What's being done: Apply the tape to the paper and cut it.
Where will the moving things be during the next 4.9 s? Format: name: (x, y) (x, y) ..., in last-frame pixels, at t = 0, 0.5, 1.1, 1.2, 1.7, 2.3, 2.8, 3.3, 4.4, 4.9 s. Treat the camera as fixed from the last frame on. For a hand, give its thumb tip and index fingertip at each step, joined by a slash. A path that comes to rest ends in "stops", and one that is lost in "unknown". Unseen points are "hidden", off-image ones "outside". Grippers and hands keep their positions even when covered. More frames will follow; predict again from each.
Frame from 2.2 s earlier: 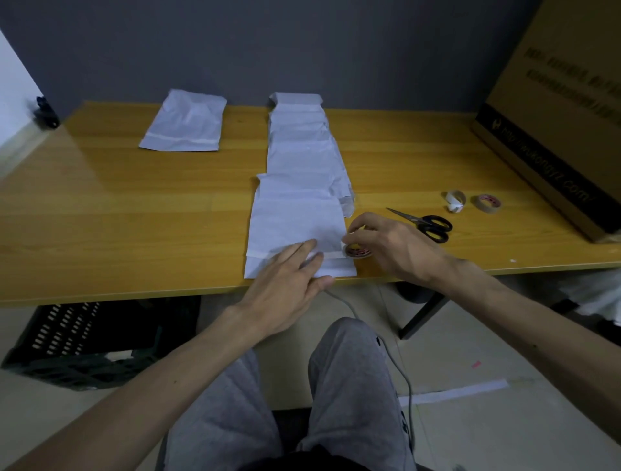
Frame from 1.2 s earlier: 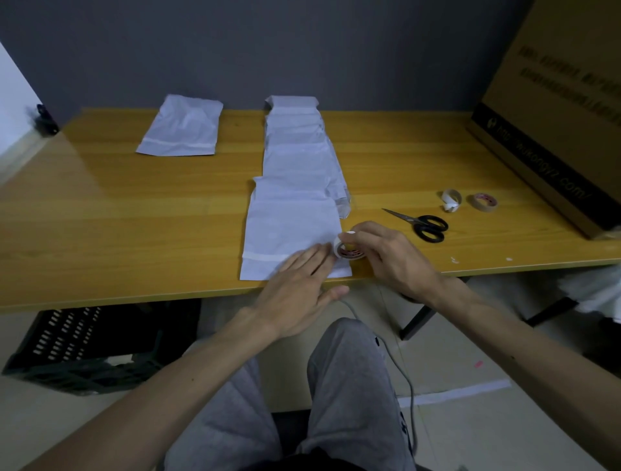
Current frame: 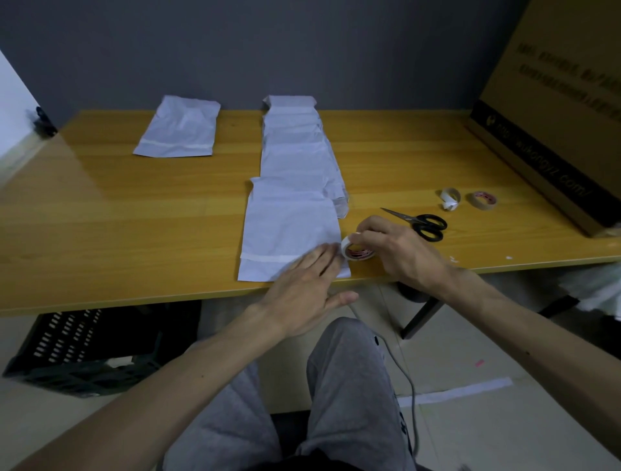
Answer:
white tape roll: (357, 248) (358, 246) (358, 246) (358, 246) (362, 246) (363, 246) (365, 225) (364, 216) (355, 213) (355, 211)
black-handled scissors: (416, 221) (416, 221) (416, 221) (416, 221) (416, 221) (416, 221) (416, 221) (418, 221) (403, 256) (377, 252)
left hand: (356, 290)/(346, 242) (356, 289)/(347, 243) (357, 287)/(351, 245) (356, 286)/(350, 246) (352, 286)/(349, 248) (352, 286)/(351, 248) (357, 227)/(356, 211) (362, 212)/(360, 216) (349, 211)/(346, 214) (348, 207)/(345, 213)
right hand: (381, 243)/(353, 239) (371, 242)/(352, 233) (371, 243)/(358, 229) (371, 241)/(357, 228) (376, 241)/(360, 227) (374, 244)/(363, 228) (375, 226)/(365, 203) (435, 235)/(433, 228) (388, 274)/(423, 274) (364, 264)/(395, 268)

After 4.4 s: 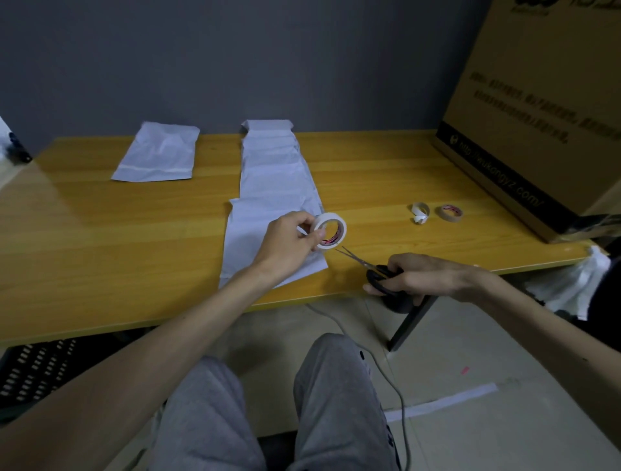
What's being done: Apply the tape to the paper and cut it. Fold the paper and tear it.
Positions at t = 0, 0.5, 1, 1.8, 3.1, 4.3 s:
white tape roll: (329, 230) (329, 228) (326, 229) (325, 228) (299, 237) (352, 245)
black-handled scissors: (373, 269) (348, 267) (341, 265) (342, 264) (380, 246) (379, 230)
left hand: (324, 229)/(321, 231) (322, 225)/(320, 230) (320, 227)/(316, 231) (318, 224)/(316, 231) (291, 234)/(291, 242) (322, 274)/(334, 255)
right hand: (362, 287)/(394, 285) (338, 278)/(369, 281) (335, 274)/(364, 278) (335, 268)/(363, 276) (379, 252)/(390, 259) (359, 232)/(363, 239)

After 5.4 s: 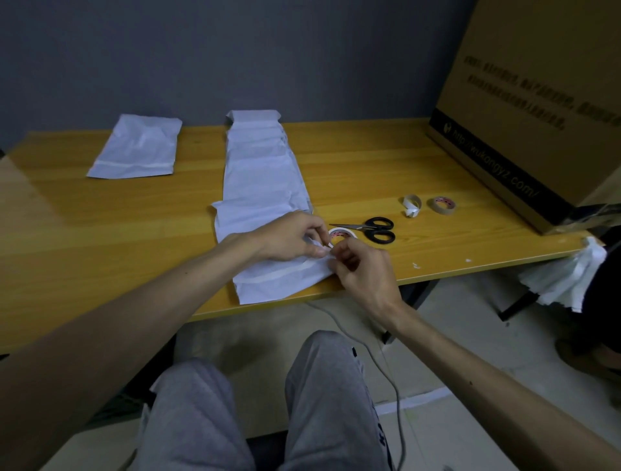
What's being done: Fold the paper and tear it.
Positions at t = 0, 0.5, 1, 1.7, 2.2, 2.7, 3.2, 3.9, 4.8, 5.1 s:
white paper bag: (271, 247) (272, 247) (271, 247) (270, 248) (269, 248) (265, 249) (252, 252) (242, 249) stops
left hand: (327, 252)/(328, 243) (327, 250)/(326, 234) (327, 248)/(326, 234) (324, 243)/(327, 245) (326, 246)/(327, 250) (279, 257)/(282, 245) (229, 280)/(237, 252) (217, 276)/(226, 251) (208, 275)/(221, 249) (208, 274)/(221, 249)
right hand: (334, 262)/(330, 256) (334, 257)/(331, 242) (332, 244)/(330, 248) (330, 245)/(330, 256) (331, 248)/(326, 255) (327, 260)/(336, 278) (238, 272)/(245, 246) (221, 278)/(239, 238) (223, 276)/(243, 226) (236, 276)/(257, 225)

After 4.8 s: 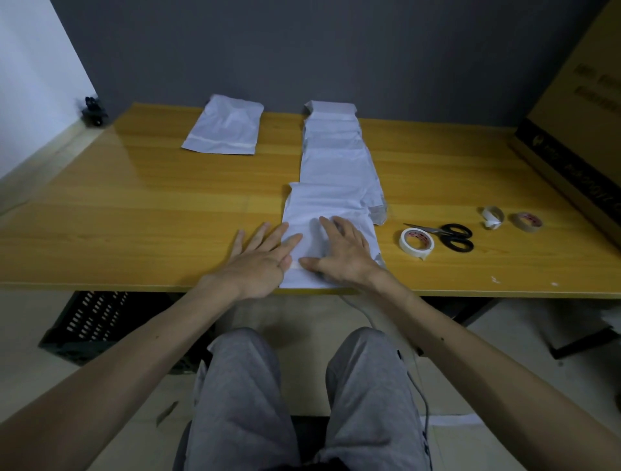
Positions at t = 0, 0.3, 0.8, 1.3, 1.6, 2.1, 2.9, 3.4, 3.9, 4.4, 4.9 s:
white paper bag: (331, 232) (331, 232) (331, 232) (316, 236) (318, 237) (318, 237) (318, 237) (318, 237) (318, 237) (314, 240) (316, 247)
left hand: (288, 253)/(299, 231) (287, 252)/(300, 231) (287, 252)/(299, 232) (271, 253)/(284, 232) (320, 260)/(326, 234) (317, 263)/(320, 233) (318, 262)/(322, 234) (290, 259)/(295, 231) (262, 261)/(282, 236) (275, 199)/(274, 182) (298, 213)/(280, 190)
right hand: (301, 257)/(322, 213) (312, 259)/(335, 213) (345, 260)/(363, 217) (326, 260)/(342, 215) (326, 263)/(359, 218) (336, 265)/(368, 218) (364, 269)/(374, 226) (363, 268)/(373, 226) (363, 269)/(376, 226) (356, 212)/(369, 200) (338, 218)/(346, 205)

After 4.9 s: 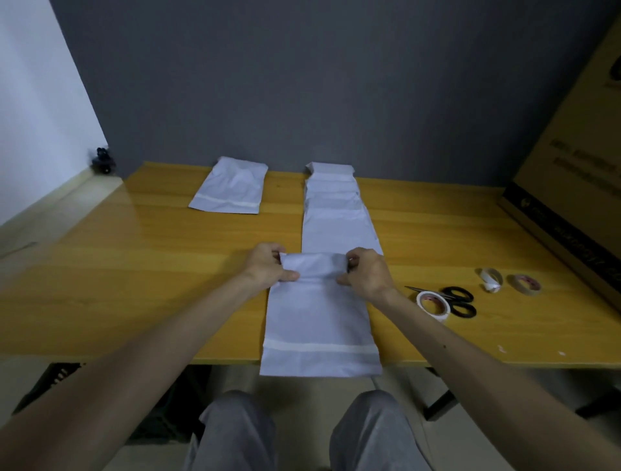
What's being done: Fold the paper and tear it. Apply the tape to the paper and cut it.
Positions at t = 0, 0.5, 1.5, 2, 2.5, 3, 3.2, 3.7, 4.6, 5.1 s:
white paper bag: (318, 311) (246, 280) (223, 201) stops
white paper bag: (340, 241) (340, 241) (340, 241) (339, 239) (342, 249) (343, 258) (343, 265) (344, 267) stops
left hand: (300, 275)/(282, 250) (235, 238)/(222, 215) (218, 189)/(215, 172) (319, 252)/(319, 243) (328, 284)/(327, 271) (338, 296)/(334, 280) (341, 318)/(336, 286) (328, 305)/(327, 313) (319, 306)/(327, 294) (337, 309)/(334, 277)
right hand: (340, 280)/(348, 267) (283, 249)/(291, 242) (259, 187)/(260, 186) (337, 248)/(335, 245) (353, 291)/(355, 274) (353, 296)/(351, 294) (366, 318)/(364, 315) (360, 316)/(361, 297) (364, 306)/(362, 280) (347, 305)/(348, 277)

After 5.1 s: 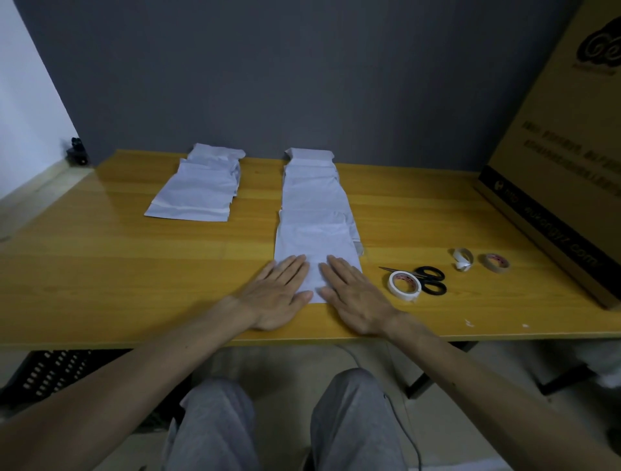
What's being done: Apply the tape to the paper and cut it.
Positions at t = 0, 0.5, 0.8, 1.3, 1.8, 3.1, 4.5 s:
white tape roll: (405, 286) (405, 286) (405, 286) (405, 286) (405, 286) (405, 286) (309, 274)
left hand: (310, 291)/(308, 260) (296, 287)/(296, 259) (271, 290)/(269, 260) (303, 290)/(302, 261) (303, 289)/(300, 261) (299, 294)/(295, 262) (312, 280)/(313, 271)
right hand: (321, 287)/(322, 259) (313, 286)/(316, 257) (312, 286)/(317, 256) (311, 287)/(318, 257) (327, 290)/(333, 258) (381, 291)/(371, 258) (316, 273)/(316, 254)

